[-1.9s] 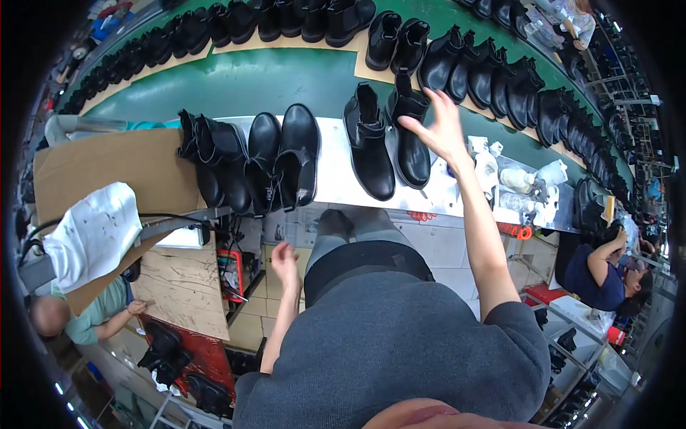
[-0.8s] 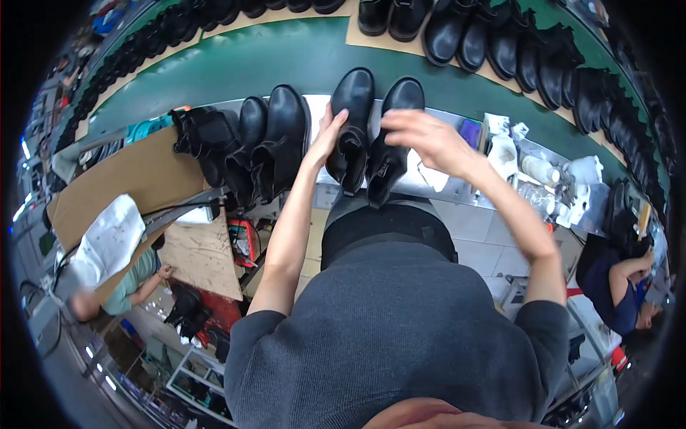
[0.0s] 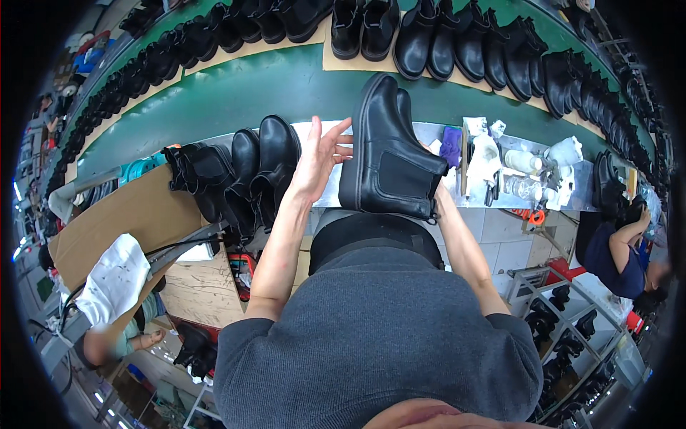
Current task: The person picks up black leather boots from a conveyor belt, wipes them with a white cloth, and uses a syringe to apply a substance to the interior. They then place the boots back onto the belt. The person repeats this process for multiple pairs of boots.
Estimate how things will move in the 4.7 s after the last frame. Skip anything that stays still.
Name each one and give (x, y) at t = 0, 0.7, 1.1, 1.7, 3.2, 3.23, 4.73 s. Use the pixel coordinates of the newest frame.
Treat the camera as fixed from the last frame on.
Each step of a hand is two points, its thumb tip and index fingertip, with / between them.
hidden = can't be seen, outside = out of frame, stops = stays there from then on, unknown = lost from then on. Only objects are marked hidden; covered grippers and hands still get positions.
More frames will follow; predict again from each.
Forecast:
black leather ankle boot: (388, 156) (356, 96) (358, 117) (338, 152) (334, 100) (326, 105) (385, 97)
black leather ankle boot: (405, 113) (379, 139) (417, 119) (442, 158) (419, 131) (412, 134) (428, 186)
white wiping cloth: (483, 161) (483, 161) (483, 161) (483, 161) (483, 161) (483, 161) (543, 183)
left hand: (313, 117)/(353, 124) (346, 129)/(384, 136) (330, 117)/(353, 110) (324, 138)/(354, 137) (305, 123)/(340, 125) (299, 130)/(334, 127) (331, 105)/(363, 113)
right hand: (423, 142)/(399, 142) (453, 119)/(418, 113) (443, 124)/(432, 115) (456, 137)/(424, 136) (420, 133)/(404, 124) (415, 143)/(400, 131) (540, 172)/(535, 167)

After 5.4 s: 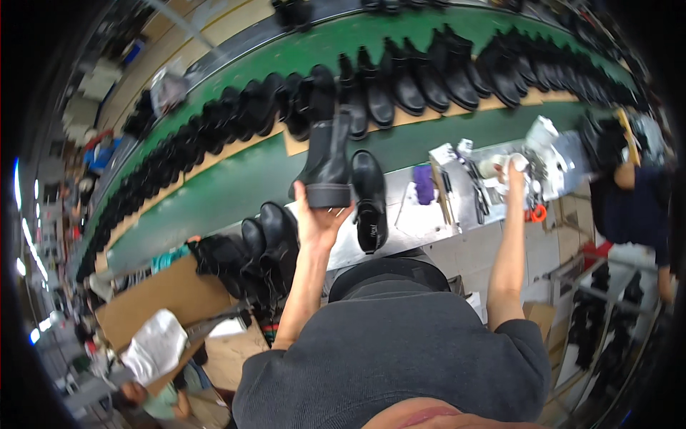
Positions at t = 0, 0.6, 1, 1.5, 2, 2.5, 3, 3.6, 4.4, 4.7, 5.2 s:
black leather ankle boot: (327, 163) (305, 168) (305, 171) (304, 174) (312, 177) (291, 185) (282, 194) (322, 213) (312, 204) stops
black leather ankle boot: (369, 201) (369, 201) (369, 201) (369, 201) (369, 201) (369, 201) (369, 201) (369, 201) (363, 197) (371, 192) (392, 186)
white wiping cloth: (516, 164) (363, 202) (352, 193) (355, 176) (329, 193) (305, 198) (310, 203) (404, 177) (439, 203) (416, 191) (417, 180)
left hand: (295, 183)/(324, 179) (314, 202)/(278, 204) (300, 202)/(287, 195) (295, 200)/(298, 189) (287, 204)/(315, 192) (275, 214)/(302, 197) (281, 219)/(302, 200) (312, 257)/(324, 254) (354, 148)/(353, 150) (363, 140)/(362, 144) (387, 133)/(385, 139)
right hand: (510, 157)/(499, 162) (345, 191)/(344, 173) (350, 188)/(349, 181) (351, 166)/(354, 171) (328, 187)/(327, 172) (300, 199)/(298, 177) (301, 203)/(289, 189) (401, 178)/(396, 173) (426, 198)/(415, 175) (401, 196)/(392, 168) (408, 182)/(414, 172)

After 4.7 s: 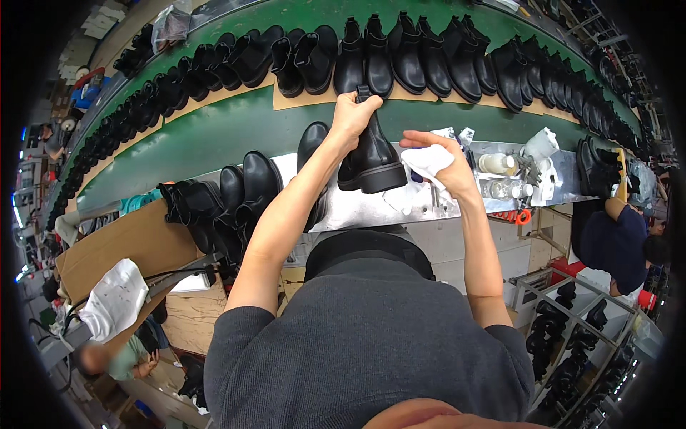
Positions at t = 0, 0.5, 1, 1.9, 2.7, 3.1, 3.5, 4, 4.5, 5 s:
black leather ankle boot: (311, 150) (311, 150) (311, 150) (311, 150) (311, 150) (319, 152) (310, 145) (293, 119) (290, 117) (306, 16)
black leather ankle boot: (373, 156) (390, 154) (403, 149) (345, 151) (353, 169) (349, 170) (340, 164) (239, 138) (250, 131) (333, 34)
white wiping cloth: (428, 162) (432, 153) (443, 152) (351, 164) (453, 165) stops
black leather ankle boot: (349, 59) (349, 59) (349, 59) (349, 59) (349, 59) (349, 59) (349, 59) (349, 59) (343, 64) (333, 154)
black leather ankle boot: (377, 58) (377, 58) (377, 58) (377, 58) (377, 58) (377, 58) (377, 58) (377, 58) (369, 63) (367, 165)
left hand: (379, 100)/(377, 103) (403, 101)/(401, 106) (416, 102)/(410, 109) (340, 104)/(333, 108) (337, 230)/(330, 223) (330, 211)/(303, 186) (304, 186)/(286, 180) (259, 172)/(263, 167) (230, 168)/(240, 158) (289, 63)/(268, 55)
right hand: (408, 164)/(404, 134) (418, 152)/(424, 145) (435, 149)/(431, 139) (347, 158)/(348, 148) (459, 157)/(472, 148) (361, 168)/(368, 176) (371, 162)/(365, 163) (349, 62)/(352, 29) (350, 61)/(362, 55) (333, 170)/(346, 164)

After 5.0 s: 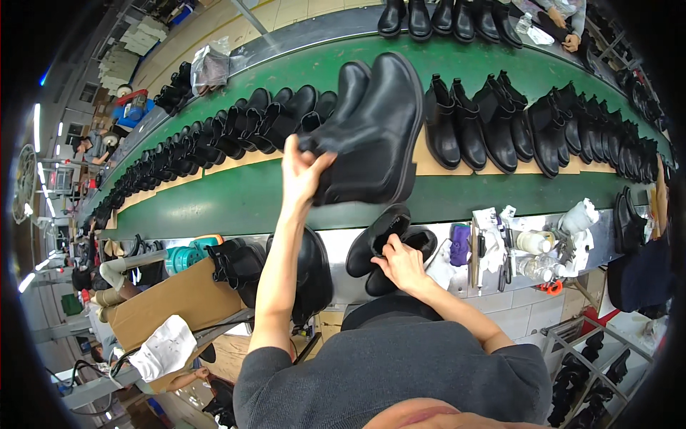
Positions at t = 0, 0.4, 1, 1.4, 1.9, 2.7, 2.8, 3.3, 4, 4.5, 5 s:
black leather ankle boot: (345, 102) (386, 116) (361, 91) stops
black leather ankle boot: (375, 134) (412, 118) (389, 90) stops
brown cardboard sheet: (420, 164) (420, 164) (420, 164) (394, 161) (383, 158) (379, 147) (378, 140) (395, 123) (384, 131) (379, 134) (377, 139)
brown cardboard sheet: (523, 168) (523, 168) (523, 168) (523, 168) (523, 168) (523, 168) (523, 168) (523, 168) (506, 153) (504, 143) (510, 130)
left hand: (330, 156)/(308, 145) (388, 121)/(372, 108) (316, 175)/(305, 174) (323, 172)/(323, 167) (320, 178)/(318, 181) (316, 159)/(314, 159) (315, 157)/(313, 158) (317, 143)/(315, 144) (311, 148)/(310, 149) stops
right hand: (375, 261)/(387, 254) (434, 198)/(430, 202) (464, 180)/(462, 179) (466, 164)/(467, 167) (466, 165)/(470, 166) (464, 161)/(466, 155) (462, 148)/(463, 144) (458, 128)/(458, 126) (523, 161)/(526, 160) (528, 145)/(535, 143) (526, 131)/(532, 130)

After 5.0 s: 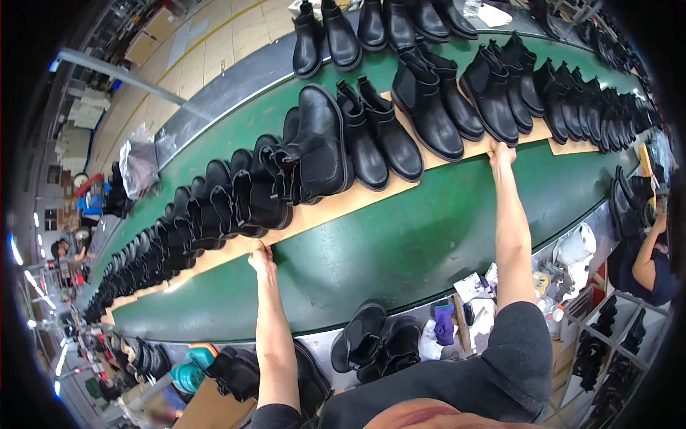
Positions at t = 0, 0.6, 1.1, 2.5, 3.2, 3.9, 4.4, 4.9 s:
black leather ankle boot: (358, 337) (358, 337) (358, 337) (392, 337) (377, 322) (370, 350) (404, 328) (409, 357)
black leather ankle boot: (394, 349) (394, 349) (394, 349) (343, 344) (377, 355) (333, 323) (359, 356) (331, 360)
brown cardboard sheet: (327, 210) (324, 219) (302, 248) stops
brown cardboard sheet: (479, 147) (476, 167) (474, 212) stops
left hand: (256, 239)/(257, 241) (267, 250)/(272, 259) (318, 333)/(332, 329) (303, 343)/(323, 332) (305, 381)/(336, 359) (332, 357)/(357, 347) (333, 382)/(320, 348) (321, 371)/(332, 360)
right hand: (498, 140)/(504, 136) (495, 163)/(498, 167) (432, 319)/(431, 315) (397, 335)/(405, 322) (395, 340)/(378, 349) (412, 345)/(396, 325) (417, 336)/(396, 321) (404, 358)/(389, 353)

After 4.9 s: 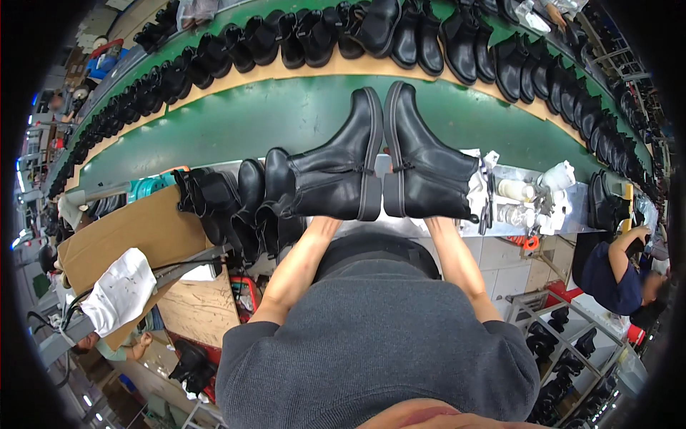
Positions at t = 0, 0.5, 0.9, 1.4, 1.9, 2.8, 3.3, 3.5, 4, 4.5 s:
black leather ankle boot: (427, 163) (412, 157) (420, 144) (406, 116) (402, 169) (425, 211) (425, 219) (426, 220) (435, 193) (371, 167)
black leather ankle boot: (338, 166) (368, 165) (371, 138) (366, 113) (355, 169) (344, 205) (343, 211) (344, 213) (340, 194) (336, 178)
left hand: (329, 164)/(347, 152) (341, 166)/(337, 143) (344, 154)/(351, 130) (339, 133)/(356, 135) (331, 153)/(346, 150) (359, 158)/(373, 169) (366, 177)/(353, 152) (365, 174)/(346, 149) (334, 134)/(372, 153) (351, 165)/(318, 149)
right hand: (424, 157)/(409, 153) (425, 146)/(429, 145) (440, 154)/(419, 141) (427, 129)/(414, 135) (430, 152)/(407, 149) (425, 153)/(398, 165) (409, 179)/(405, 167) (411, 178)/(404, 162) (433, 134)/(390, 149) (366, 158)/(385, 156)

